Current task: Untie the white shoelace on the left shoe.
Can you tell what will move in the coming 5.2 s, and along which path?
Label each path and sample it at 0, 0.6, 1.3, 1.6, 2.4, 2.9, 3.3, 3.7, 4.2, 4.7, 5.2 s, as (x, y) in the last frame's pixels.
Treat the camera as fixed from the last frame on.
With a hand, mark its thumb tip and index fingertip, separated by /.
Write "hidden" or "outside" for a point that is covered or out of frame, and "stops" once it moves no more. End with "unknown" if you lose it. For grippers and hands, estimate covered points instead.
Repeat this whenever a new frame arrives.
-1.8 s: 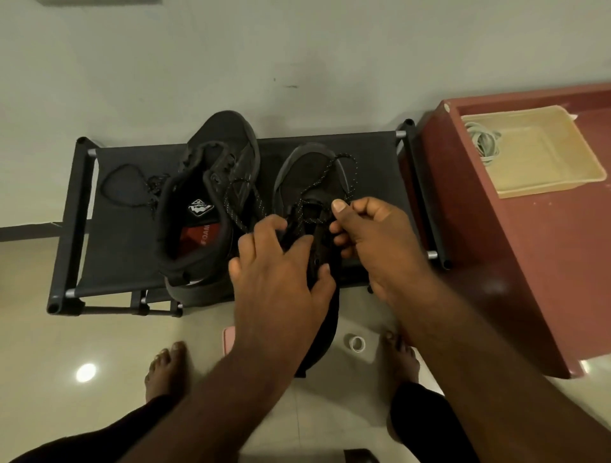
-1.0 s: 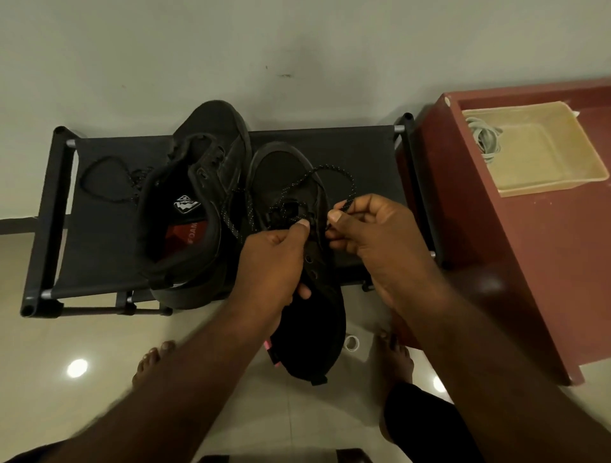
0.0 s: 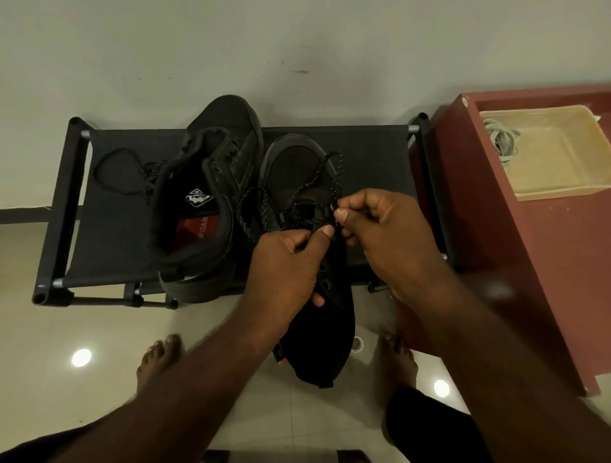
black speckled shoelace: (317, 196) (317, 198) (316, 201) (317, 197) (319, 191) (316, 188) (320, 204) (341, 224) (326, 207) (339, 217) (325, 212)
left hand: (328, 225)/(334, 253) (326, 239)/(315, 223) (328, 235)/(330, 222) (317, 225)/(326, 210) (312, 226)/(325, 195) (316, 224)/(322, 195) (311, 214)/(313, 189) (314, 216)/(314, 192) (318, 216)/(296, 183) (331, 220)/(311, 190) (334, 240)/(319, 254)
right hand: (338, 211)/(333, 209) (331, 220)/(337, 219) (334, 216)/(335, 218) (341, 216)/(336, 222) (336, 219)/(337, 232) (341, 215)/(341, 227) (343, 232)/(345, 247) (389, 175)/(390, 187) (343, 204)/(337, 217) (396, 159)/(389, 179) (382, 168)/(387, 193)

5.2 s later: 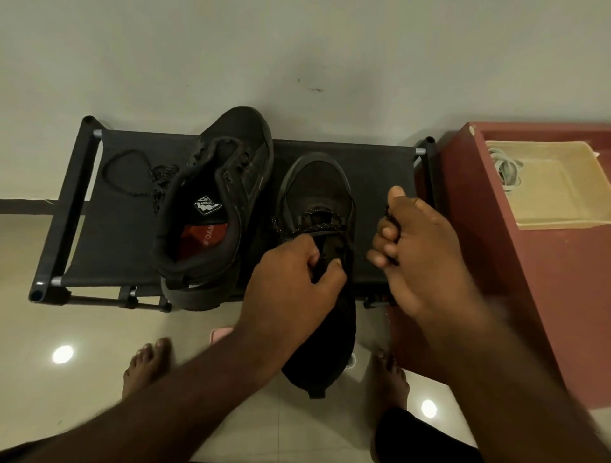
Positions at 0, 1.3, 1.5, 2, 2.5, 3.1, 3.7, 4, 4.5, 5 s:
black speckled shoelace: (332, 229) (330, 219) (337, 220) (321, 217) (321, 215) (322, 215) (327, 240) (324, 239) (320, 241) (340, 226)
left hand: (339, 258)/(324, 270) (329, 246)/(318, 257) (329, 240)/(319, 251) (299, 239)/(296, 206) (299, 235)/(301, 216) (298, 219)/(286, 225) (286, 251)/(298, 265) (306, 242)/(298, 249) (289, 242)/(302, 246) outside
right hand: (390, 190)/(395, 216) (343, 221)/(349, 240) (364, 207)/(362, 231) (333, 219)/(335, 224) (344, 223)/(341, 231) (340, 221)/(344, 235) (347, 244)/(351, 261) (351, 250)/(339, 252) (351, 250)/(330, 246) (431, 117)/(412, 104)

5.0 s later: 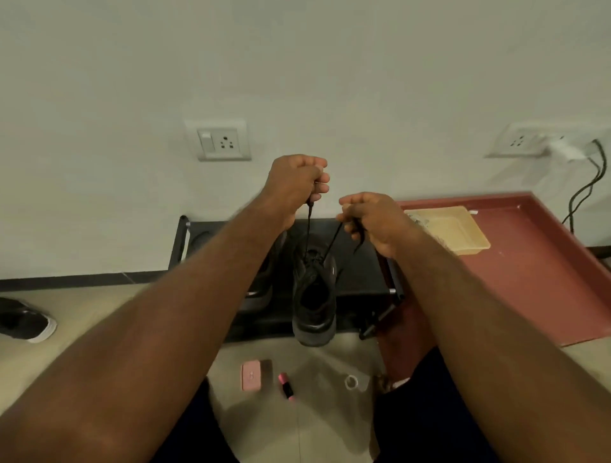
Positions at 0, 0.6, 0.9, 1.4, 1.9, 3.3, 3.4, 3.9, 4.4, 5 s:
black sneaker: (315, 291) (315, 291) (315, 291) (315, 291) (315, 291) (309, 262) (314, 269) (321, 286) (321, 286) (324, 295)
black speckled shoelace: (320, 246) (331, 230) (343, 220) (334, 183) (335, 178) (342, 93) (344, 113) (344, 211) (320, 263) (317, 304)
left hand: (314, 168)/(324, 167) (305, 73)/(320, 84) (324, 33)/(332, 54) (341, 13)/(332, 34) (359, 0)/(360, 14) outside outside (298, 109)/(291, 125) (308, 286)/(292, 307) (300, 313)/(298, 314)
right hand: (345, 210)/(340, 206) (360, 151)/(355, 133) (396, 87)/(365, 80) (364, 43)/(350, 54) (357, 13)/(342, 41) outside outside (355, 151)/(347, 150) (347, 308)/(343, 299) (330, 312)/(341, 317)

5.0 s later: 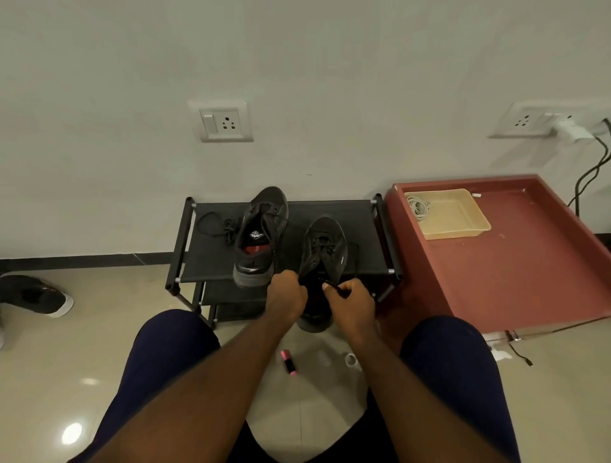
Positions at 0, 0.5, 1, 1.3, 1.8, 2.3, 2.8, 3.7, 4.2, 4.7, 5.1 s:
black sneaker: (322, 270) (316, 296) (317, 302) (316, 302) (316, 299) (313, 297) (310, 299) (319, 306) (316, 302) (315, 310) (311, 309)
black speckled shoelace: (323, 250) (323, 250) (323, 250) (323, 250) (323, 250) (343, 266) (326, 306) (339, 308) (330, 301) stops
left hand: (299, 288)/(297, 289) (292, 320)/(294, 329) (311, 313)/(313, 325) (324, 321)/(332, 307) (303, 302)/(318, 302) (295, 310)/(308, 307) (308, 312)/(317, 307) (320, 313)/(324, 312) (308, 316)/(320, 308) (313, 315)/(321, 310) (318, 316)/(318, 321)
right hand: (327, 286)/(338, 292) (331, 307)/(329, 285) (328, 317)/(326, 299) (323, 322)/(319, 305) (326, 333)/(320, 310) (354, 216)/(372, 190) (340, 306)/(337, 291) (337, 289)/(341, 272) (338, 295)/(339, 282) (337, 294)/(342, 277) (337, 296)/(348, 281)

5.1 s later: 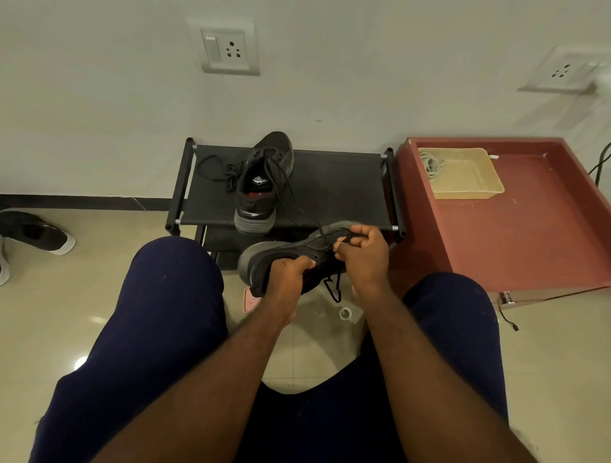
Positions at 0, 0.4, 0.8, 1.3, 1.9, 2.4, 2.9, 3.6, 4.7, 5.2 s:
black sneaker: (311, 256) (310, 259) (309, 260) (306, 264) (305, 263) (321, 216) (322, 210) (316, 229) (318, 249) (317, 248)
black speckled shoelace: (330, 250) (329, 253) (329, 254) (327, 258) (322, 255) (327, 206) (331, 193) (328, 201) (324, 223) (327, 219)
black shoe rack: (289, 191) (289, 191) (289, 191) (289, 191) (289, 191) (289, 191) (289, 191) (291, 203) (287, 222) (287, 222)
left hand: (319, 260)/(317, 268) (315, 266)/(312, 271) (318, 263)/(314, 270) (315, 269)/(311, 275) (312, 265)/(311, 271) (300, 216)/(310, 211) (311, 192)/(321, 203) (230, 231)/(240, 224) (325, 247)/(317, 234) (326, 244)/(316, 240)
right hand: (339, 245)/(351, 231) (336, 252)/(353, 236) (338, 252)/(354, 240) (335, 257)/(338, 247) (327, 255)/(320, 255) (347, 230)/(347, 221) (334, 223)/(327, 219) (342, 237)/(336, 232) (333, 233)/(331, 224) (371, 190)/(365, 201)

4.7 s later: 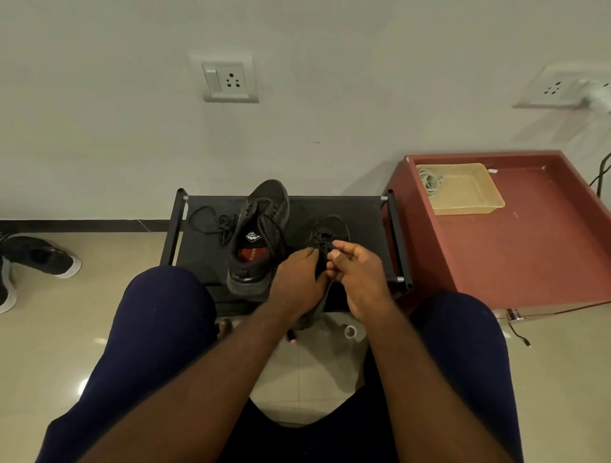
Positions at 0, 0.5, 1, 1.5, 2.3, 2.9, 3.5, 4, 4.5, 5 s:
black speckled shoelace: (325, 244) (326, 244) (326, 250) (327, 252) (316, 250) (311, 252) (312, 257) (313, 259) stops
left hand: (326, 269)/(318, 255) (327, 266)/(317, 261) (325, 269)/(313, 260) (331, 276)/(315, 262) (324, 280)/(311, 271) (299, 272)/(300, 272) (302, 293)/(297, 265) (301, 296)/(294, 264) (300, 299)/(301, 282) (301, 296)/(302, 274)
right hand: (334, 254)/(332, 246) (369, 214)/(362, 226) (331, 293)/(335, 303) (367, 232)/(359, 252) (326, 244)/(323, 266) (340, 262)/(330, 275) (327, 268)/(328, 295) (312, 281)/(323, 288) (296, 289)/(303, 306) (295, 289)/(301, 306)

